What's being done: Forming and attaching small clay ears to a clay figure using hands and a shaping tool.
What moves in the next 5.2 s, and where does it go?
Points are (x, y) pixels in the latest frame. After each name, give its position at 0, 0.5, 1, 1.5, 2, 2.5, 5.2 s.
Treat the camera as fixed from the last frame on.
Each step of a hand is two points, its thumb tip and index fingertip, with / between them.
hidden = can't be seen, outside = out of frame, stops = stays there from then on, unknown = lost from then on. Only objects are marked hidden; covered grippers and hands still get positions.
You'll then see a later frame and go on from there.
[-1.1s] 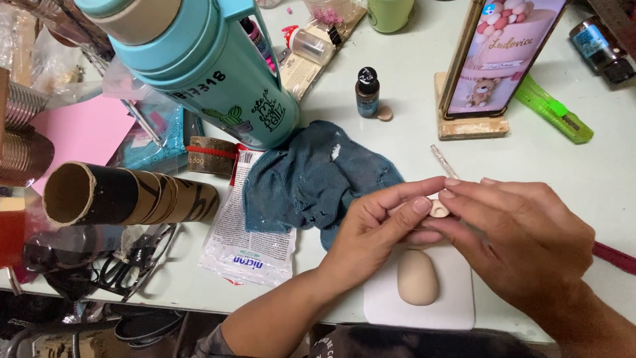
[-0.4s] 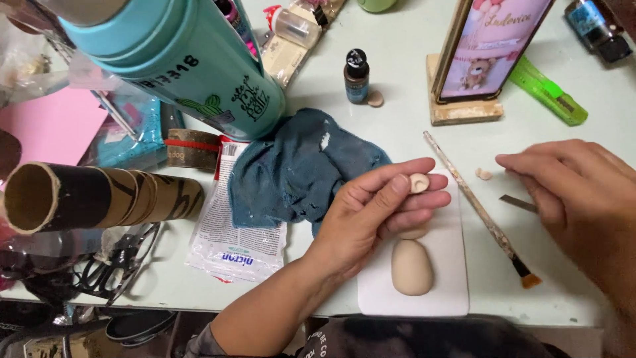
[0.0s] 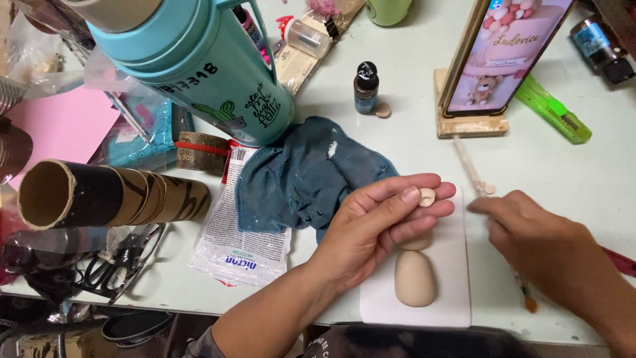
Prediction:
small round clay ear: (426, 197) (429, 203) (434, 212) (437, 211) (434, 203) (439, 205) (442, 215)
worn wooden paintbrush: (485, 199) (574, 219) (550, 268) (527, 264) (509, 269) (500, 274) (608, 246)
left hand: (415, 197)/(439, 182) (417, 200)/(439, 187) (422, 205)/(445, 194) (425, 208)/(446, 192) (425, 206)/(440, 182) (429, 207)/(444, 185) (432, 218)/(449, 192)
right hand: (510, 224)/(478, 212) (598, 312)/(605, 305) (584, 313)/(573, 302) (570, 285)/(594, 310) (536, 303)/(526, 273) (519, 283)/(510, 272) outside/(623, 263)

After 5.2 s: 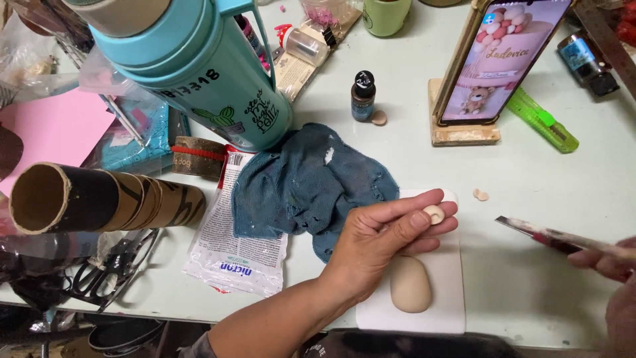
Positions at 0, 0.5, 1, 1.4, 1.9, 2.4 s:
small round clay ear: (434, 215) (435, 219) (437, 220) (434, 216) (434, 234) (398, 177)
worn wooden paintbrush: (591, 245) (521, 286) (521, 287) (543, 286) (573, 76) hidden
left hand: (425, 218)/(441, 193) (429, 224)/(443, 198) (432, 229)/(442, 200) (426, 220)/(440, 197) (426, 240)/(444, 215) (389, 180)/(405, 165)
right hand: (631, 249)/(606, 262) (551, 300)/(556, 297) (523, 311)/(539, 294) (550, 341)/(537, 341) (609, 104)/(595, 96) (541, 220)/(541, 249)

